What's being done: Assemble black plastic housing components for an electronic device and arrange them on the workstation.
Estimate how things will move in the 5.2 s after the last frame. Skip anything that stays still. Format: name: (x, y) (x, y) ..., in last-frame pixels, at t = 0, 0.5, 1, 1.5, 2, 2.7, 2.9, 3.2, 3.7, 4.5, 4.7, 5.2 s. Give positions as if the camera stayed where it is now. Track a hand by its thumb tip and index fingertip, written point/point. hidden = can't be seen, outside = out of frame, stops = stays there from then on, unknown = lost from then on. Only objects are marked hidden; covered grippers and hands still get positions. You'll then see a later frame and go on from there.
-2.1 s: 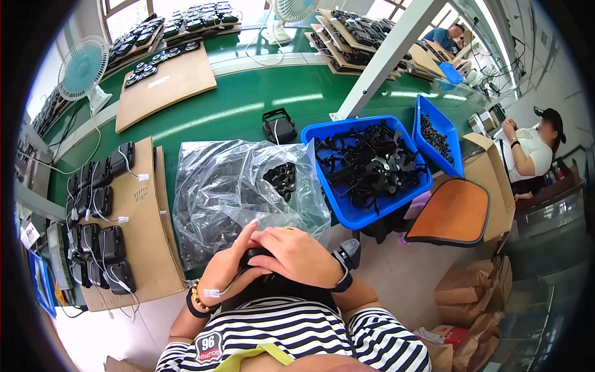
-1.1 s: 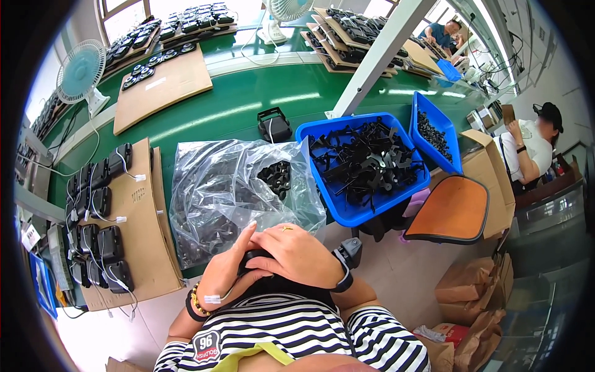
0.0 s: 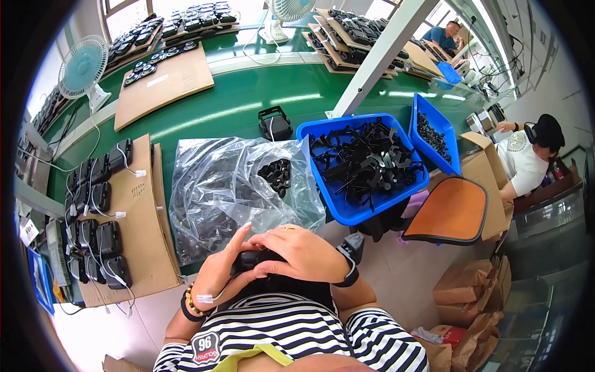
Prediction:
black housing with bracket and white cable: (255, 260) (253, 257) (255, 256) (255, 254) (256, 256) (256, 260) (258, 261) (257, 261) (249, 260) (279, 208) (281, 210) (259, 232)
left hand: (261, 277)/(247, 224) (262, 273)/(247, 221) (260, 271)/(253, 224) (259, 271)/(249, 223) (260, 273)/(247, 224) (260, 276)/(249, 228) (262, 277)/(249, 225) (262, 276)/(252, 225) (260, 278)/(245, 224) (262, 333)/(276, 294) (218, 261)/(222, 228) (237, 251)/(242, 213)
right hand: (261, 267)/(256, 245) (259, 264)/(254, 242) (254, 262)/(254, 243) (250, 261)/(252, 244) (250, 264)/(252, 244) (254, 269)/(252, 248) (261, 267)/(258, 245) (257, 269)/(254, 245) (262, 273)/(242, 247) (296, 208)/(277, 192) (302, 207)/(275, 194) (266, 248)/(266, 216)

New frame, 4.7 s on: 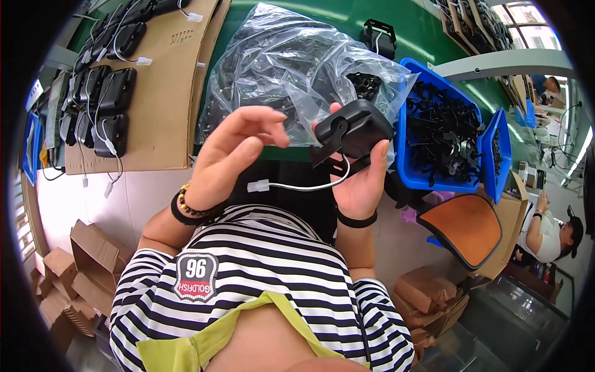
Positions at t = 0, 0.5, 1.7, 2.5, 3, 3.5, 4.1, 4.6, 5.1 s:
black housing with bracket and white cable: (355, 130) (321, 143) (292, 112) (290, 110) (296, 114) (287, 124) (287, 129) (286, 136) (295, 140)
small black screw knob: hidden hidden hidden (307, 113) (314, 122) hidden hidden (301, 129) (320, 139)
left hand: (258, 158)/(278, 116) (288, 154)/(307, 110) (285, 126)/(286, 92) (295, 123)/(292, 95) (301, 135)/(293, 96) (294, 145)/(288, 105) (295, 154)/(294, 110) (297, 158)/(296, 118) (302, 154)/(301, 113)
right hand: (384, 141)/(354, 109) (321, 165)/(336, 128) (354, 92)/(358, 87) (309, 123)/(313, 112) (320, 135)/(317, 126) (310, 147)/(316, 130) (305, 142)/(327, 129) (312, 120)/(330, 127) (325, 146)/(326, 134)

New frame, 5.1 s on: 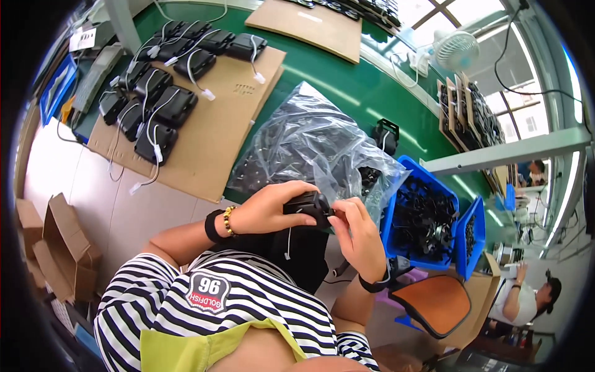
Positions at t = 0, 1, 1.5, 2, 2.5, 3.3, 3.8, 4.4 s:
black housing with bracket and white cable: (308, 208) (301, 207) (297, 206) stops
small black screw knob: (328, 211) (325, 209) (320, 206) (315, 204) hidden hidden hidden hidden
left hand: (309, 221)/(316, 188) (302, 221)/(312, 192) (294, 218)/(302, 189) (294, 218)/(302, 192) (296, 222)/(304, 195) (295, 220)/(301, 194) stops
right hand: (331, 217)/(334, 208) (323, 214)/(329, 204) (317, 216)/(323, 204) (313, 214)/(319, 203) (311, 204)/(317, 183) (312, 207)/(315, 191) stops

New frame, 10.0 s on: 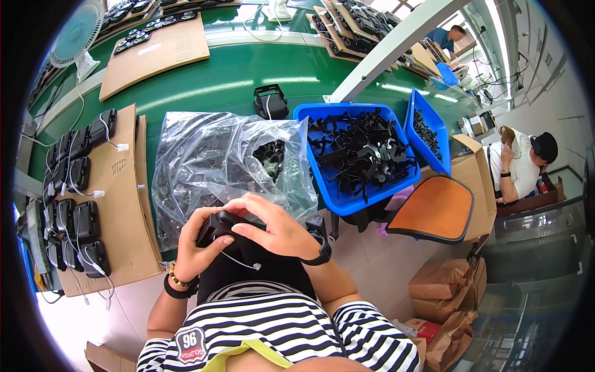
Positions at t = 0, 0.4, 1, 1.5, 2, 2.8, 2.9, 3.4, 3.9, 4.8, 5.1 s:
black housing with bracket and white cable: (223, 228) (223, 229) (224, 229) (222, 228) (222, 225) (219, 213) (217, 210) (248, 65) (238, 91) (230, 94) (231, 86)
left hand: (231, 241)/(221, 213) (233, 243)/(222, 215) (235, 242)/(223, 215) (236, 240)/(224, 212) (235, 237)/(222, 210) (226, 217)/(214, 195) (225, 214)/(213, 192) (226, 228)/(212, 195) (221, 224)/(213, 221) stops
right hand: (236, 230)/(227, 210) (238, 232)/(228, 212) (234, 228)/(227, 210) (236, 228)/(230, 207) (235, 222)/(231, 204) (238, 215)/(234, 186) (233, 214)/(231, 184) (266, 50)/(270, 36) (241, 85)/(247, 75) (230, 109)/(252, 88) (232, 102)/(250, 76)

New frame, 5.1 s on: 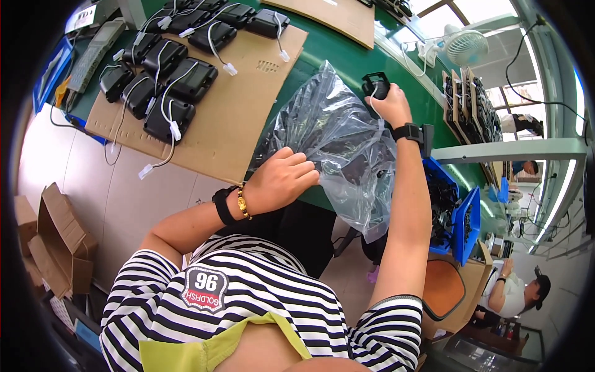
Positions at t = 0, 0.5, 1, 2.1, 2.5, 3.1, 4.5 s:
black housing with bracket and white cable: (376, 86) (261, 54) (251, 69) (251, 69) (251, 69) (251, 69) hidden
black housing with white cable: (268, 23) (268, 23) (268, 23) (326, 183) (306, 192) (312, 193) (318, 219)
black U-shaped mounting bracket: hidden hidden hidden hidden hidden (439, 188) (333, 226)
left hand: (312, 182)/(307, 180) (310, 182)/(308, 180) (312, 183)/(306, 181) (332, 211)/(328, 145) (310, 187)/(321, 164) (321, 193)/(325, 163) (324, 232)/(331, 203)
right hand: (364, 97)/(388, 89) (255, 76)/(290, 49) (268, 25)/(290, 4) (307, 191)/(347, 155) (406, 204)/(416, 190) (437, 191)/(443, 184) (329, 238)/(341, 226)

